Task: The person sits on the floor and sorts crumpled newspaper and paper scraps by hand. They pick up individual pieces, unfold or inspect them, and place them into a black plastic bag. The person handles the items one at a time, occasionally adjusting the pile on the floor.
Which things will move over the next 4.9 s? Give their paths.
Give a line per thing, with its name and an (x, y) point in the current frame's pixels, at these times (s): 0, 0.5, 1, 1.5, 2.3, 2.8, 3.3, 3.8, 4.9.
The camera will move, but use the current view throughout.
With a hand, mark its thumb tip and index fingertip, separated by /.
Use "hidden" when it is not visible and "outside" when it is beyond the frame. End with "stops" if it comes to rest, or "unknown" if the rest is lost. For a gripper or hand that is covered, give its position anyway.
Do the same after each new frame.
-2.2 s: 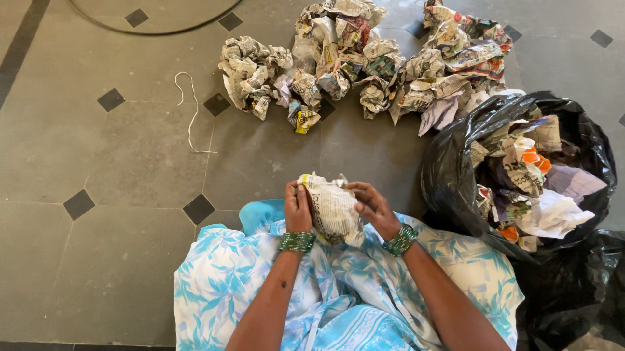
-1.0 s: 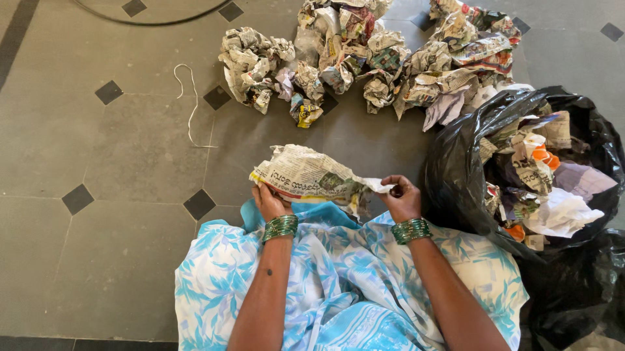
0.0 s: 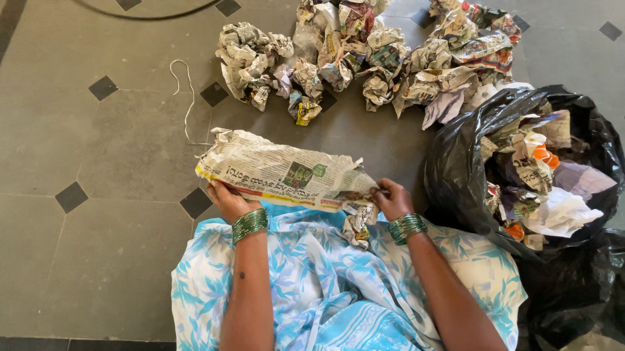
long newspaper strip: (290, 175) (289, 191) (285, 173) (316, 154) (306, 170) (314, 177) (349, 190) (281, 173) (235, 168)
left hand: (211, 181)/(214, 172) (183, 187)/(188, 179) (176, 188)/(179, 182) (347, 203)/(344, 170) (294, 180)/(290, 167) (279, 179)/(264, 167) (321, 173)/(316, 156) (186, 152)/(193, 150) (100, 181)/(99, 180)
right hand: (373, 191)/(376, 187) (373, 223)/(372, 193) (392, 192)/(390, 181) (365, 193)/(373, 167) (383, 185)/(390, 150) (375, 178)/(370, 177) (383, 167)/(382, 166) (365, 196)/(367, 169) (378, 187)/(377, 179)

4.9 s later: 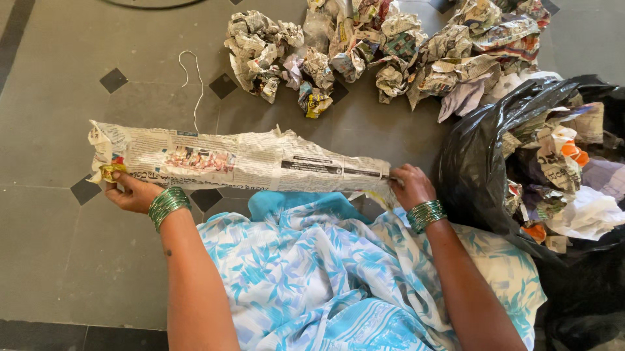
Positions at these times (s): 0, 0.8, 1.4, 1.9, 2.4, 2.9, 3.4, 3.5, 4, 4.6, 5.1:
long newspaper strip: (244, 162) (257, 170) (321, 92) (305, 150) (354, 172) (376, 180) (364, 187) (353, 185) (352, 197) (369, 184) (613, 193)
left hand: (112, 174)/(112, 173) (104, 190)/(105, 189) (235, 157)/(219, 147) (214, 156)/(209, 135) (403, 200)/(415, 173) (340, 172)/(314, 143) (358, 190)/(356, 183) (346, 183)/(345, 180) (348, 193)/(360, 180) (374, 195)/(378, 181) (510, 222)/(495, 173)
right hand: (391, 181)/(390, 173) (412, 165)/(416, 160) (406, 170)/(410, 157) (422, 176)/(419, 136) (377, 196)/(375, 174) (396, 193)/(393, 178) (363, 202)/(363, 186) (363, 198)/(363, 185) (344, 211)/(347, 185) (365, 207)/(361, 188) (603, 194)/(623, 186)

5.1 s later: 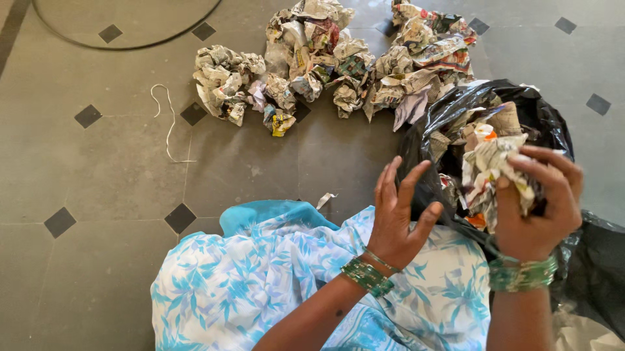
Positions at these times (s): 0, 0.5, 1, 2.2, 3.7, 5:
long newspaper strip: (503, 175) (458, 159) hidden (478, 167) stops
black plastic bag of paper scraps: (485, 161) (478, 159) (485, 168) (470, 171) (466, 179) (466, 179)
bunch of crumpled newspaper scraps: (307, 78) (307, 78) (307, 78) (307, 78) (307, 78) (296, 100)
left hand: (436, 211)/(421, 170) (438, 204)/(417, 148) (428, 220)/(423, 158) (386, 227)/(411, 202) (334, 193)/(325, 172) (354, 210)/(350, 197)
right hand: (498, 178)/(509, 169) (439, 194)/(434, 149) (430, 187)/(432, 153) (424, 121)/(440, 58) (356, 121)/(365, 95) (282, 123)/(275, 95)

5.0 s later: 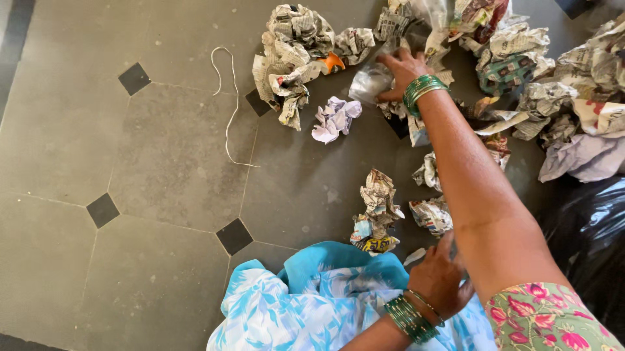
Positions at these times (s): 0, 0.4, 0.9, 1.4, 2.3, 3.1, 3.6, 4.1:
bunch of crumpled newspaper scraps: (425, 98) (445, 211) (486, 216) stops
small clear plastic pouch: (369, 84) (369, 84) (429, 100) (452, 144) (431, 197) (452, 208) (448, 213) (441, 214)
left hand: (473, 284)/(468, 260) (455, 262)/(447, 245) (423, 227)/(420, 206) (404, 232)/(409, 203) (446, 225)/(437, 210) (446, 234)/(440, 209) (434, 215)/(435, 208) (422, 219)/(419, 206)
right hand: (378, 108)/(376, 62) (402, 197)/(390, 156) (426, 124)/(432, 88) (458, 162)/(464, 147) (449, 226)/(457, 199) (476, 213)/(486, 190) (475, 219)/(488, 199) (443, 233)/(470, 198)

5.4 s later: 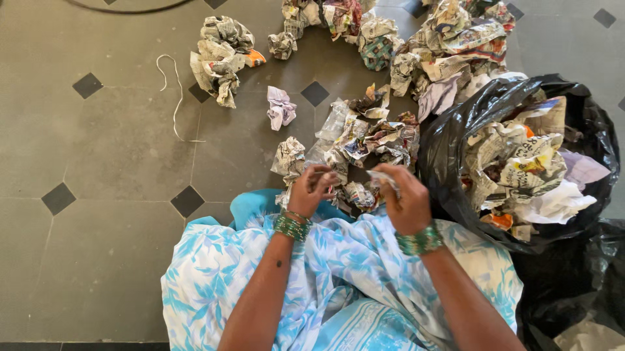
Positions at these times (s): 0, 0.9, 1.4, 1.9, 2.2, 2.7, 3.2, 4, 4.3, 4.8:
small clear plastic pouch: (383, 179) outside outside outside outside outside outside hidden hidden hidden
small clear plastic pouch: (317, 156) (313, 155) (318, 162) (355, 207) (363, 201) (371, 217) (386, 228) outside (601, 282) hidden
left hand: (327, 175)/(328, 167) (309, 178)/(305, 164) (305, 167)/(303, 159) (341, 200)/(347, 197) (361, 214)/(348, 190) (357, 223)/(356, 202) (377, 222)/(380, 216) outside/(597, 323) outside/(573, 332) (420, 215)/(423, 202)
right hand: (382, 176)/(377, 167) (620, 282)/outside outside (361, 219)/(364, 196) (367, 209)/(372, 195) (377, 227)/(385, 195) (396, 252)/(400, 211) (616, 301)/outside (567, 303)/(582, 280) (513, 275)/(501, 268)

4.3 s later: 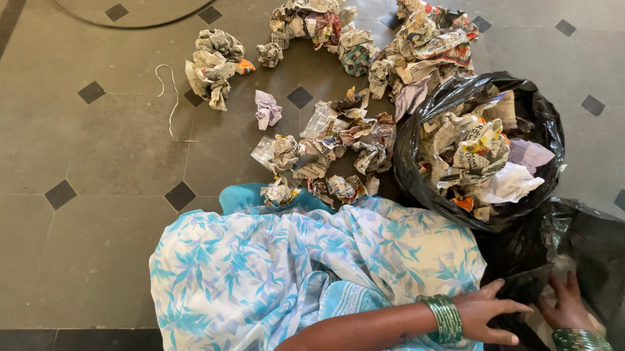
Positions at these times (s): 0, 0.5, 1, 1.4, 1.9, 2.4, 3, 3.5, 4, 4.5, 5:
bunch of crumpled newspaper scraps: (331, 142) (331, 142) (331, 142) (352, 132) (355, 136) stops
clear plastic zip pouch: (318, 120) (318, 120) (318, 120) (318, 120) (312, 143) (297, 149) (301, 159) (323, 173) hidden hidden hidden
left hand: (515, 340)/(532, 309) (389, 202)/(392, 191) (297, 184)/(293, 167) (296, 175)/(292, 161) (298, 173)/(298, 164) (316, 181)/(310, 153) (311, 169)/(311, 163) (315, 179)/(333, 174) (488, 313)/(504, 299) (501, 343)/(525, 335) (488, 287)/(483, 280)
right hand: (535, 291)/(548, 268) (464, 247)/(454, 241) (305, 140)/(298, 127) (331, 161)/(331, 159) (329, 143)/(319, 138) (320, 169)/(318, 162) (323, 162)/(321, 151) (338, 191)/(335, 174) (533, 260)/(586, 245) (513, 307)/(535, 270) (509, 257)/(541, 255)

